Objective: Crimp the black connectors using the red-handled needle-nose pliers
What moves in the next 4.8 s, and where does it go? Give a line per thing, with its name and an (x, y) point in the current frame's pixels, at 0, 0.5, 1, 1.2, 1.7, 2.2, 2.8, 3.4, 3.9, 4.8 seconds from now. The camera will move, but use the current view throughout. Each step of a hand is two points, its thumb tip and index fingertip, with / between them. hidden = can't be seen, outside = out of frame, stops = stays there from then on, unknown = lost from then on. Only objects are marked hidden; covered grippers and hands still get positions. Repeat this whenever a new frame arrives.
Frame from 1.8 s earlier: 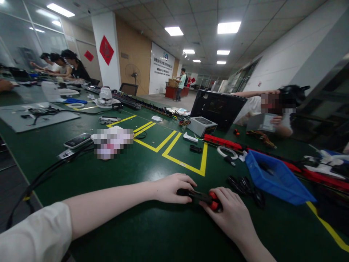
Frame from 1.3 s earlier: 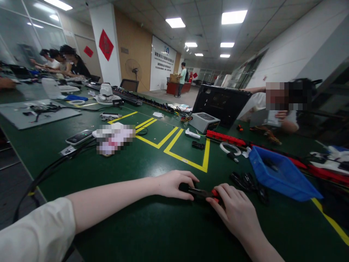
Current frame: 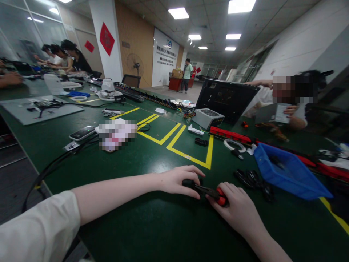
right hand: (211, 196)/(218, 195) (216, 195)/(218, 193) (218, 195)/(218, 192) (218, 195)/(218, 192) (217, 196)/(218, 193) (217, 195)/(219, 192) (217, 196)/(219, 193) (216, 196)/(218, 194) (217, 196)/(219, 194) (220, 196)/(218, 193)

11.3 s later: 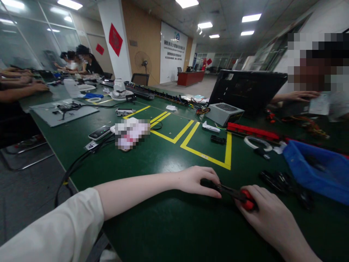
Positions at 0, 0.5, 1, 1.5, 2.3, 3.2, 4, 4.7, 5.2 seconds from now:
red-handled needle-nose pliers: (242, 197) (241, 195) (242, 194) (243, 195) (247, 194) (267, 209) (263, 215) (254, 225) (255, 220)
black connector cable bundle: (209, 183) (211, 178) (210, 176) (211, 177) (211, 179) (214, 189) (214, 197) (215, 200) (214, 197)
left hand: (220, 199)/(220, 193) (215, 187)/(217, 185) (215, 180)/(214, 182) (211, 177)/(211, 180) (208, 177)/(208, 181) (209, 195)/(214, 185) (212, 203)/(214, 193) (216, 212)/(219, 202) (214, 209)/(217, 199)
right hand: (237, 200)/(240, 194) (234, 196)/(239, 190) (234, 196)/(238, 191) (235, 195)/(240, 191) (245, 201)/(255, 192) (274, 228)/(284, 208) (269, 229)/(280, 206) (266, 236)/(268, 214) (268, 231)/(276, 211)

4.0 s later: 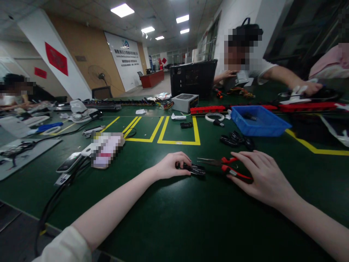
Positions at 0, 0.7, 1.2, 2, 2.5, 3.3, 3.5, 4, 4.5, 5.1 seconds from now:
red-handled needle-nose pliers: (225, 165) (221, 175) stops
left hand: (191, 175)/(191, 167) (194, 179)/(195, 172) (193, 178)/(193, 170) (193, 177)/(194, 168) (195, 176)/(195, 168) (196, 183)/(196, 166) (196, 183)/(195, 166) (197, 182)/(190, 170) (197, 185)/(192, 171) (198, 184)/(192, 171)
right hand: (230, 173)/(231, 154) (230, 179)/(225, 162) (230, 174)/(228, 158) (230, 175)/(224, 162) (229, 179)/(225, 165) stops

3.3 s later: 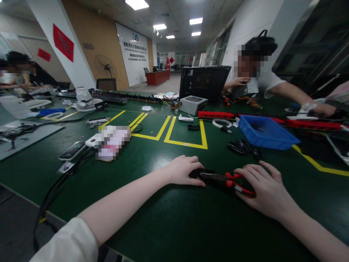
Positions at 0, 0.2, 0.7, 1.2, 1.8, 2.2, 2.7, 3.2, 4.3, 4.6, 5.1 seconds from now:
left hand: (205, 187)/(204, 170) (205, 187)/(204, 170) (206, 186)/(198, 173) (206, 190)/(200, 175) (207, 189)/(200, 175) (207, 189)/(200, 175) (207, 188)/(199, 175) (207, 187)/(198, 176) (207, 189)/(195, 176) stops

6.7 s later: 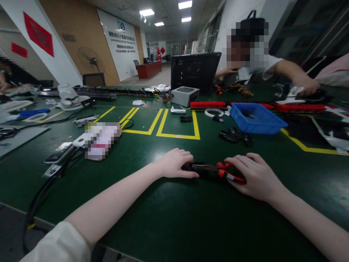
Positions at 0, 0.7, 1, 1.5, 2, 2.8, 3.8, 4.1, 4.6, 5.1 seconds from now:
left hand: (199, 177)/(188, 167) (199, 177)/(188, 168) (199, 177)/(189, 168) (199, 175)/(188, 167) (198, 177)/(188, 167) (199, 175)/(189, 167) (199, 177)/(186, 169) (199, 183)/(187, 169) (197, 179)/(190, 167) (193, 173)/(197, 164)

